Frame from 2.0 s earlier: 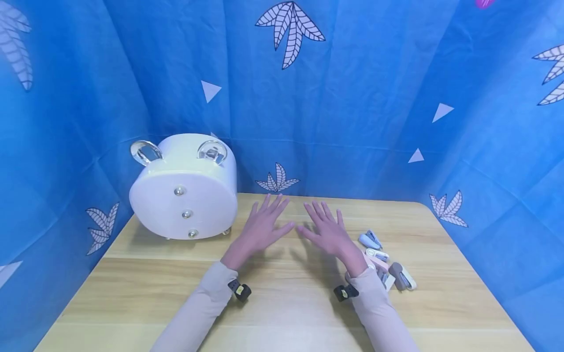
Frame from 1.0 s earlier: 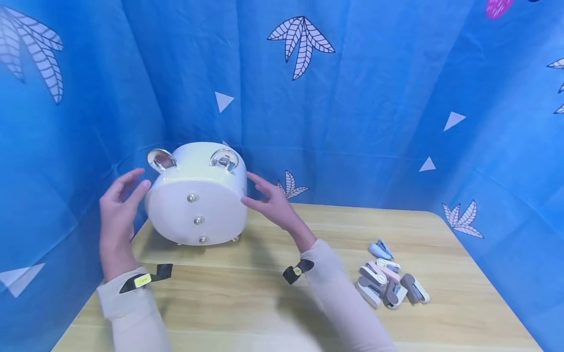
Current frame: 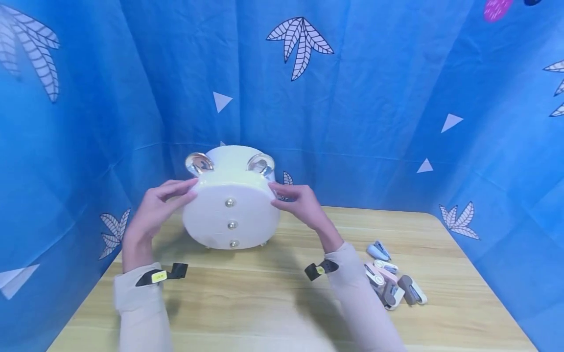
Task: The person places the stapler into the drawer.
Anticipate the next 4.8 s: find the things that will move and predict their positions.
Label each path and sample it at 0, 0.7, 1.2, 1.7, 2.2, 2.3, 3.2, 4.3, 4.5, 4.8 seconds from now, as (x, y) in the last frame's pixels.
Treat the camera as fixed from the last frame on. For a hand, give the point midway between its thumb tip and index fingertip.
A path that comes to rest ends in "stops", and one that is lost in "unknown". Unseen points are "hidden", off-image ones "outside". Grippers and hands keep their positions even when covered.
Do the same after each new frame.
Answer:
white drawer organizer with bear ears: (232, 196) (296, 197) (305, 197) stops
white drawer with arched front: (230, 202) (297, 204) (305, 204) (306, 203) (306, 204) (306, 204) (305, 204) (307, 233) stops
white rectangular drawer: (233, 225) (294, 225) (301, 225) (302, 225) (301, 226) (301, 226) (301, 226) hidden hidden hidden
left hand: (190, 186) (262, 186) (272, 186) (272, 186) (266, 177) stops
right hand: (266, 194) (332, 199) (340, 200) (342, 199) (347, 195) (346, 193) (296, 207) (301, 240) stops

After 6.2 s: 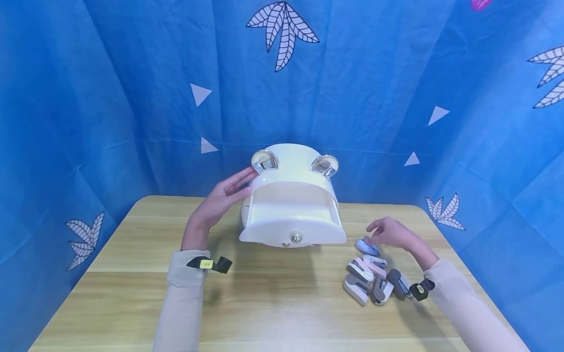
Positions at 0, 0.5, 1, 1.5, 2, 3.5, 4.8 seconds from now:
blue mini stapler: (368, 247) (365, 244) (366, 244) (369, 232) (364, 204) (320, 208) (315, 212)
right hand: (364, 238) (363, 246) (364, 247) (365, 233) (359, 205) (314, 212) (341, 202)

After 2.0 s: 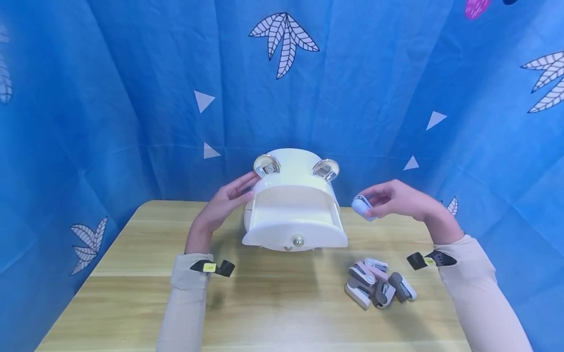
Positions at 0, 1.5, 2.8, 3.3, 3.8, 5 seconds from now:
blue mini stapler: (364, 206) (320, 210) (318, 216) stops
right hand: (360, 207) (315, 214) (341, 204) (370, 234) (378, 260) (374, 269)

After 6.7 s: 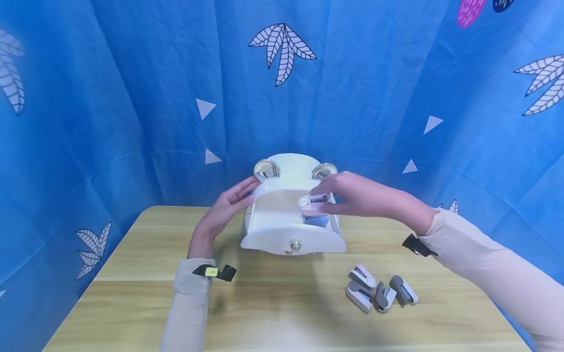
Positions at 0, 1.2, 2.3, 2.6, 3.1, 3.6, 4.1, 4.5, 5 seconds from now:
white drawer with arched front: (295, 244) (295, 244) (295, 244) (295, 244) (295, 244) (295, 244) (295, 230) (295, 213) (295, 209)
pink and white mini stapler: (313, 203) (283, 217) (282, 214) (285, 213) (285, 213) (285, 213) (285, 213) hidden hidden
right hand: (311, 207) (280, 221) (280, 211) (282, 218) (286, 271) (286, 255) (289, 238) (287, 223) (286, 216)

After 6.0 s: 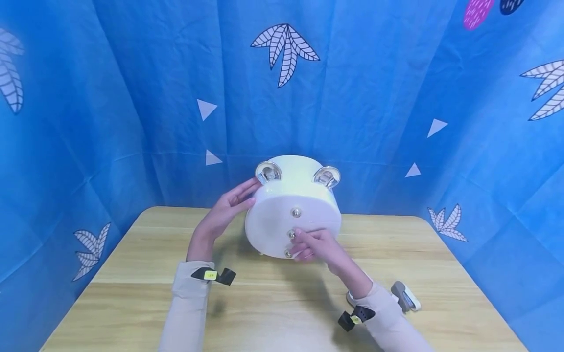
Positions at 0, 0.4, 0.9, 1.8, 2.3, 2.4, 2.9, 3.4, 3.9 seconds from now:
white rectangular drawer: (292, 235) (291, 235) (291, 242) (295, 258) stops
right hand: (289, 239) (285, 237) (285, 245) (288, 279) (288, 285) (290, 286) (347, 247) (358, 261) (357, 276)

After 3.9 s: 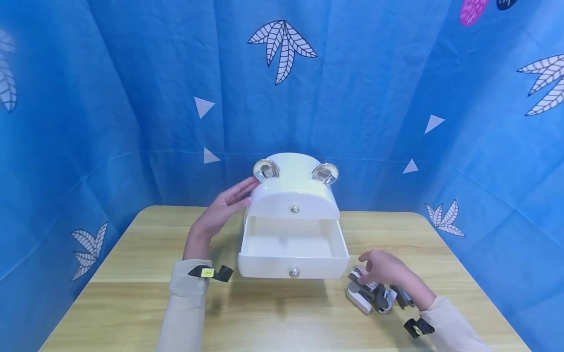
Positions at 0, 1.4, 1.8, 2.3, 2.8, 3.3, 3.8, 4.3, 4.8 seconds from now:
gray and white mini stapler with pink tip: (363, 279) (360, 226) (329, 229) (313, 242) (314, 247) stops
right hand: (356, 273) (352, 229) (323, 236) (314, 244) (310, 249) (313, 235) (350, 230) (359, 271) (352, 300)

